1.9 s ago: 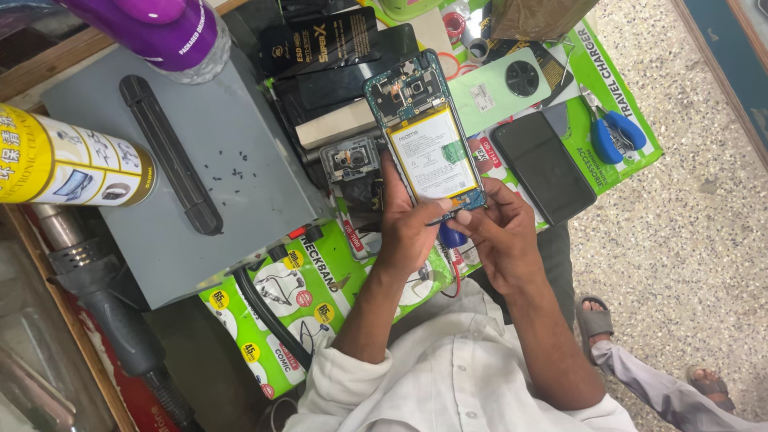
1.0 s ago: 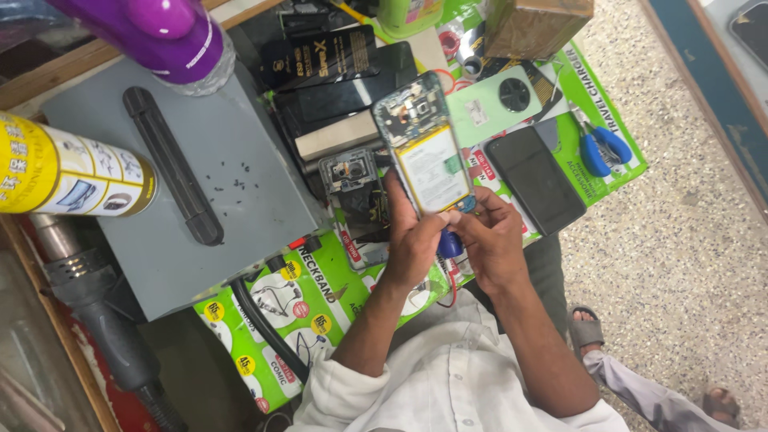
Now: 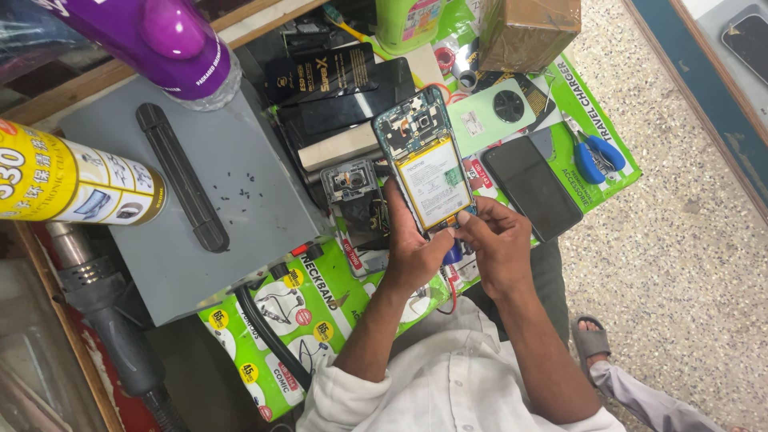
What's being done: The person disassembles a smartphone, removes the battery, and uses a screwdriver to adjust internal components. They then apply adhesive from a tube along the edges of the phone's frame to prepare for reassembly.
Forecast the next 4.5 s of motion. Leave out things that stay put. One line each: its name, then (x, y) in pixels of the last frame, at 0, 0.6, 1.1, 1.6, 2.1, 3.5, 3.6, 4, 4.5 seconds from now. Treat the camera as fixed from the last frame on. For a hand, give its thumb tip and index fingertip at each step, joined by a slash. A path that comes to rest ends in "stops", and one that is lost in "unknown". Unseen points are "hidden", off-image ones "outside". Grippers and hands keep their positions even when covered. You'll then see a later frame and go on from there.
opened smartphone frame: (424, 162) (415, 156) (414, 158) (406, 167) stops
left hand: (447, 230)/(412, 159) (443, 227)/(404, 146) (442, 230)/(406, 148) (435, 211)/(399, 146) (440, 219)/(402, 156) (439, 218)/(402, 152) stops
right hand: (464, 215)/(459, 203) (472, 223)/(464, 204) (464, 225)/(461, 204) stops

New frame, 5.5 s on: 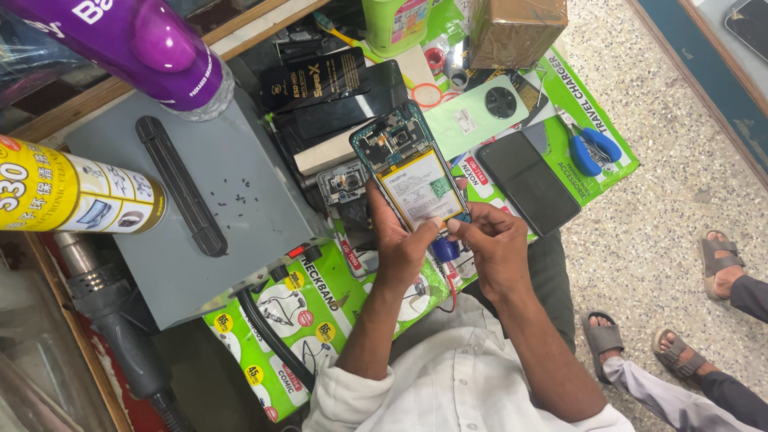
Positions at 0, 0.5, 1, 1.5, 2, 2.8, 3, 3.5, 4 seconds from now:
opened smartphone frame: (410, 172) (390, 192) (378, 196) (399, 220) (351, 200) (365, 205) (371, 209) (401, 219) (428, 278)
thin blue screwdriver: hidden hidden hidden hidden hidden hidden hidden (549, 229) (494, 296)
left hand: (435, 222)/(400, 160) (363, 190)/(398, 150) (327, 196)/(400, 147) (359, 241)/(436, 173) (316, 197)/(353, 143) (331, 199)/(375, 151) (338, 198)/(386, 159) (397, 220)/(410, 155) (423, 269)/(432, 207)
right hand: (453, 226)/(452, 210) (437, 258)/(433, 243) (459, 251)/(468, 242) (464, 250)/(471, 242) (463, 246)/(470, 228) (472, 179)/(456, 157) (485, 175)/(475, 156) (538, 240)/(539, 208) (464, 280)/(477, 262)

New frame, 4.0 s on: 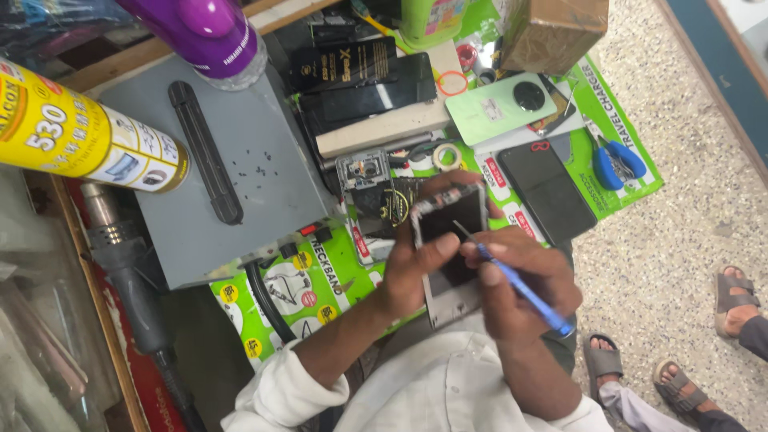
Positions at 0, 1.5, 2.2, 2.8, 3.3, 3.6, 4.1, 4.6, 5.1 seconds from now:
opened smartphone frame: (452, 254) (386, 229) stops
thin blue screwdriver: (516, 282) (429, 239) (420, 244) (420, 249) (423, 248) (425, 245) (423, 245) (427, 242) (422, 250)
left hand: (450, 244)/(465, 185) (377, 213)/(408, 170) (349, 191)/(411, 173) (385, 204)/(412, 170) (385, 207)/(414, 172) (384, 208)/(413, 168) (367, 203)/(416, 168) stops
right hand: (488, 262)/(502, 247) (402, 206)/(415, 207) (397, 210)/(407, 210) (401, 212)/(413, 214) (406, 210)/(417, 212) (408, 208)/(420, 212) (406, 208)/(418, 213) (413, 205)/(424, 207) (406, 211)/(418, 215)

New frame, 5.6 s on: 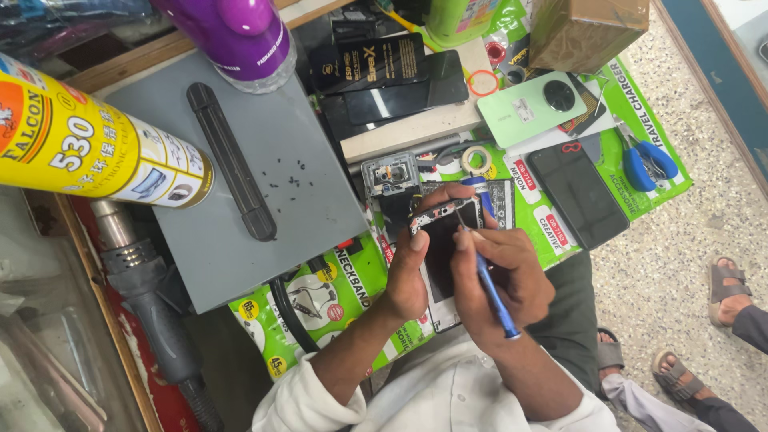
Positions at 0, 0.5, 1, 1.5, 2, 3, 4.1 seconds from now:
opened smartphone frame: (446, 263) (454, 267) (463, 271) (467, 270) (464, 270) (489, 260) (486, 296)
thin blue screwdriver: (485, 274) (681, 279) (626, 260) (609, 262) (602, 266) (602, 266) (562, 238)
left hand: (416, 234)/(466, 191) (411, 352)/(508, 322) (409, 218)/(464, 213) (417, 216)/(464, 208) (418, 211)/(468, 205) (519, 328)/(504, 255) (464, 232)/(487, 245)
right hand: (462, 239)/(479, 242) (671, 234)/(674, 238) (617, 224)/(619, 229) (598, 225)/(599, 229) (587, 228)/(591, 231) (560, 285)/(578, 264) (542, 248)/(553, 240)

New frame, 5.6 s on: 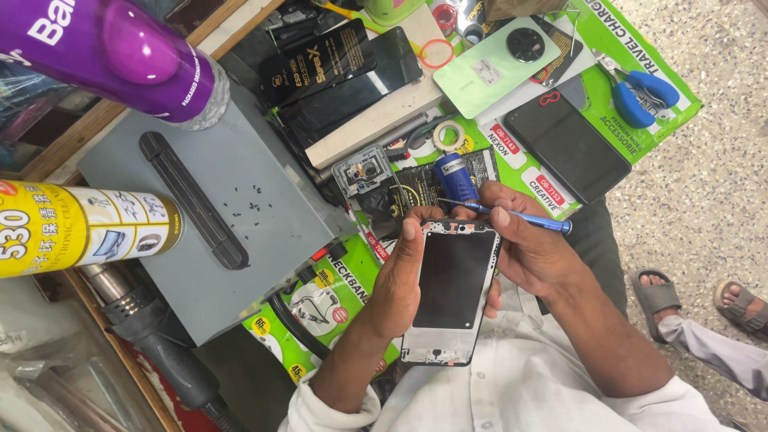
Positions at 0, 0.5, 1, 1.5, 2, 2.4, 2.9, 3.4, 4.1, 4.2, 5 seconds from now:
opened smartphone frame: (450, 292) (446, 288) (443, 284) (444, 283) (434, 274) (440, 277) (442, 281) (440, 279) (442, 279) (438, 278) (418, 278)
thin blue screwdriver: (510, 215) (511, 213) (526, 219) (530, 218) (571, 225) (504, 277) (494, 273) (493, 268) (483, 264) (481, 263) (483, 253)
left hand: (407, 222)/(458, 227) (401, 223)/(448, 219) (399, 218)/(448, 213) (400, 220)/(456, 219) (383, 205)/(444, 191) (397, 213)/(449, 200) (406, 223)/(459, 201) (404, 221)/(461, 201) (405, 216)/(466, 200) stops
right hand: (508, 210)/(507, 213) (500, 205)/(506, 202) (502, 204)/(515, 205) (501, 203)/(519, 204) (584, 205)/(555, 185) (468, 254)/(473, 243) (461, 248)/(475, 242) (460, 240)/(472, 235) (445, 240)/(456, 235) (444, 243)/(455, 237) (448, 237)/(459, 234)

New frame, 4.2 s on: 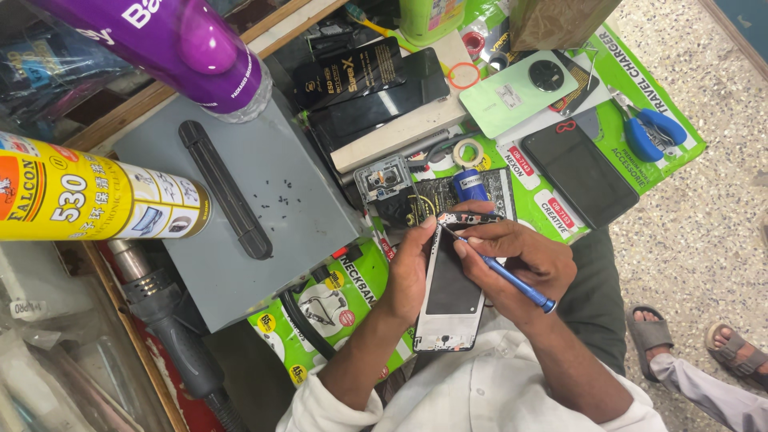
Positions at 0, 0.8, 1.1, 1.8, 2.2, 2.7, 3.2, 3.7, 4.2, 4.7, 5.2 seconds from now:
opened smartphone frame: (456, 281) (436, 279) (438, 277) (437, 272) (437, 269) (438, 270) (446, 249) (434, 238) (434, 241) (431, 236) (427, 227)
thin blue screwdriver: (499, 269) (501, 260) (499, 264) (482, 281) (480, 287) (479, 289) (460, 312) (439, 348) (454, 339) (462, 322) (494, 321)
left hand: (428, 217)/(486, 209) (424, 219)/(487, 212) (427, 222)/(479, 225) (424, 222)/(472, 221) (427, 223)/(466, 196) (421, 228)/(467, 200) (428, 212)/(461, 186) (412, 203)/(448, 175) (414, 205)/(448, 178) (409, 201)/(436, 170) (389, 193)/(449, 184)
right hand: (464, 247)/(476, 242) (468, 242)/(479, 240) (467, 243)/(482, 243) (449, 257)/(462, 253) (447, 258)/(463, 263) (446, 260)/(462, 266) (424, 285)/(439, 287) (402, 317)/(412, 317) (409, 318)/(422, 318) (415, 317)/(431, 314) (449, 324)/(458, 320)

